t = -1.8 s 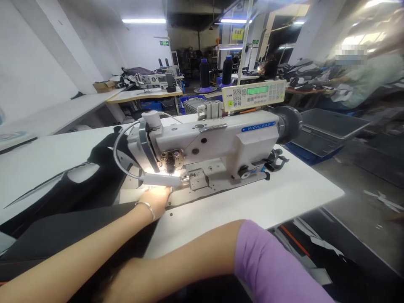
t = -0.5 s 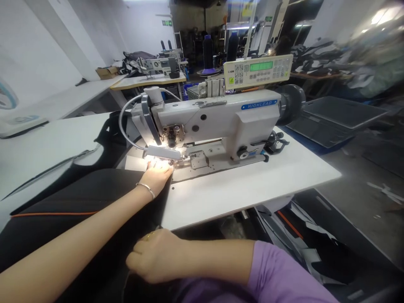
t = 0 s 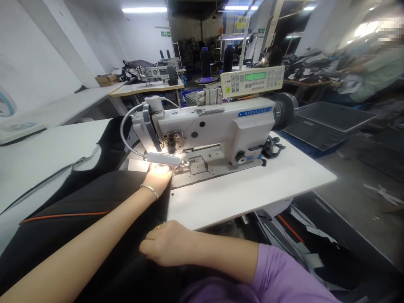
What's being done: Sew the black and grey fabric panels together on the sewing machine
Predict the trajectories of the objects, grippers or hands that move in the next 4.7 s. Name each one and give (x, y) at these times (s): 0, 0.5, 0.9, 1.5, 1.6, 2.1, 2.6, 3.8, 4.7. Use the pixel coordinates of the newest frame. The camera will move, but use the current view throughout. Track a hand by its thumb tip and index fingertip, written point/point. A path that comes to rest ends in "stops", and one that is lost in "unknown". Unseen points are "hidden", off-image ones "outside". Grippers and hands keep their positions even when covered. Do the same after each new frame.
black and grey fabric panels: (88, 206) (99, 235) (93, 236) (101, 218) (102, 216) (101, 222) (93, 266) (111, 218) (110, 208)
left hand: (167, 174)/(168, 175) (151, 192)/(149, 178) (154, 205)/(163, 200) (149, 198)/(166, 191) (150, 196)/(166, 190) (157, 187)/(166, 184) (154, 186)/(158, 179) (152, 199)/(166, 189) (161, 182)/(166, 178)
right hand: (145, 256)/(153, 252) (134, 278)/(142, 270) (150, 264)/(152, 265) (164, 242)/(164, 245) (164, 238)/(164, 241) (165, 225)/(166, 225) (150, 222)/(150, 223) (169, 227)/(170, 231) (167, 205)/(169, 207)

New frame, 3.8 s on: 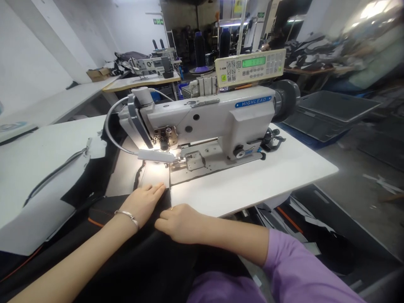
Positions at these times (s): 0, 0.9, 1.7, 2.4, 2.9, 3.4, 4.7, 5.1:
black and grey fabric panels: (104, 219) (103, 208) (92, 223) (107, 207) (97, 204) (104, 208) (110, 210) (117, 203)
left hand: (148, 197)/(163, 186) (157, 179)/(162, 175) (149, 213)/(155, 210) (149, 204)/(165, 184) (149, 202)/(142, 191) (160, 195)/(170, 192) (156, 195)/(168, 182) (158, 189)/(169, 176)
right hand: (166, 225)/(166, 229) (163, 203)/(165, 205) (167, 215)/(166, 216) (165, 211)/(168, 216) (164, 208)/(164, 209) (162, 202)/(162, 208) (168, 196)/(171, 201) (169, 192)/(172, 197)

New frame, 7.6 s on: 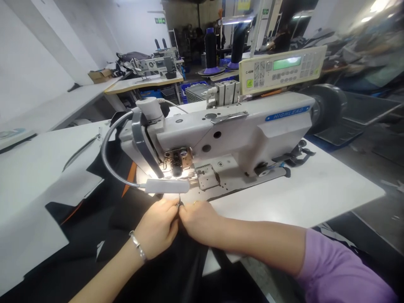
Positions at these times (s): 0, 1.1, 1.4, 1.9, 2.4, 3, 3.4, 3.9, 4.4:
black and grey fabric panels: (110, 236) (116, 254) (113, 264) (119, 269) (99, 262) (106, 230) (109, 214) (106, 199) (95, 222)
left hand: (174, 218)/(179, 216) (166, 212)/(155, 213) (168, 213)/(162, 208) (170, 201)/(169, 204) (177, 209)/(179, 200) (179, 207)/(181, 209) (177, 200)/(181, 198) (175, 195)/(178, 191) (174, 193)/(175, 192)
right hand: (187, 216)/(186, 219) (188, 198)/(184, 201) (188, 201)/(186, 201) (188, 203)/(189, 202) (190, 203)/(189, 203) (189, 207)/(190, 206) (187, 204)/(185, 201) (183, 202)/(181, 200) (183, 199)/(183, 198)

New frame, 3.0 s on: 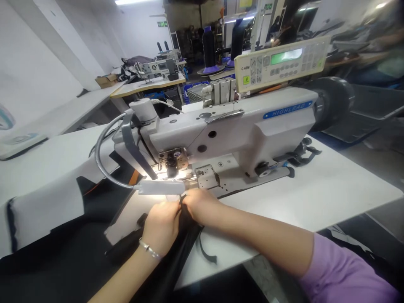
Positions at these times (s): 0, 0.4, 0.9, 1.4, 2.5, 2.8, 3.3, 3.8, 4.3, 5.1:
black and grey fabric panels: (104, 231) (107, 215) (106, 201) (93, 223) (104, 206) (106, 199) (103, 203) (107, 183) (106, 185) (105, 195)
left hand: (177, 209)/(179, 211) (176, 202)/(180, 199) (174, 196)/(177, 192) (173, 195)/(174, 194) (174, 198)/(176, 197) (172, 197)/(176, 194) (170, 211)/(175, 196) (149, 204)/(163, 191) (160, 196)/(162, 189) (172, 197)/(172, 197)
right hand: (188, 209)/(189, 208) (186, 205)/(184, 202) (182, 204)/(181, 202) (182, 201)/(182, 199) (176, 207)/(179, 199) (172, 207)/(176, 197) (174, 215)/(174, 202) (166, 220)/(170, 208) (158, 224)/(164, 206) (172, 218)/(173, 215)

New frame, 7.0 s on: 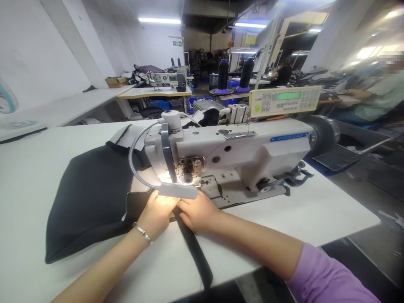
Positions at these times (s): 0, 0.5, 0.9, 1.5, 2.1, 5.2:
black and grey fabric panels: (106, 189) (108, 184) (109, 183) (110, 182) (104, 177) outside
left hand: (166, 208)/(179, 203) (163, 202)/(179, 194) (164, 200)/(179, 192) (165, 202)/(181, 193) (140, 213)/(140, 204) (45, 236)/(60, 204)
right hand: (181, 215)/(179, 208) (179, 212)/(178, 204) (181, 210)/(176, 202) (180, 212)/(178, 204) (175, 215)/(171, 207) (63, 299)/(42, 287)

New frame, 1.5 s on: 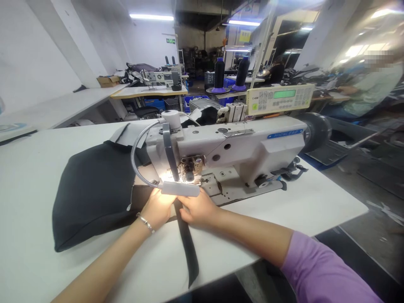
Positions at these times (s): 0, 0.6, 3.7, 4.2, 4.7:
black and grey fabric panels: (110, 183) (105, 179) outside outside outside
left hand: (166, 201)/(182, 192) (142, 213)/(142, 205) (47, 241)/(60, 208) outside/(88, 243) (92, 232)/(106, 205)
right hand: (182, 211)/(180, 203) (178, 213)/(173, 206) (70, 302)/(47, 291) unknown

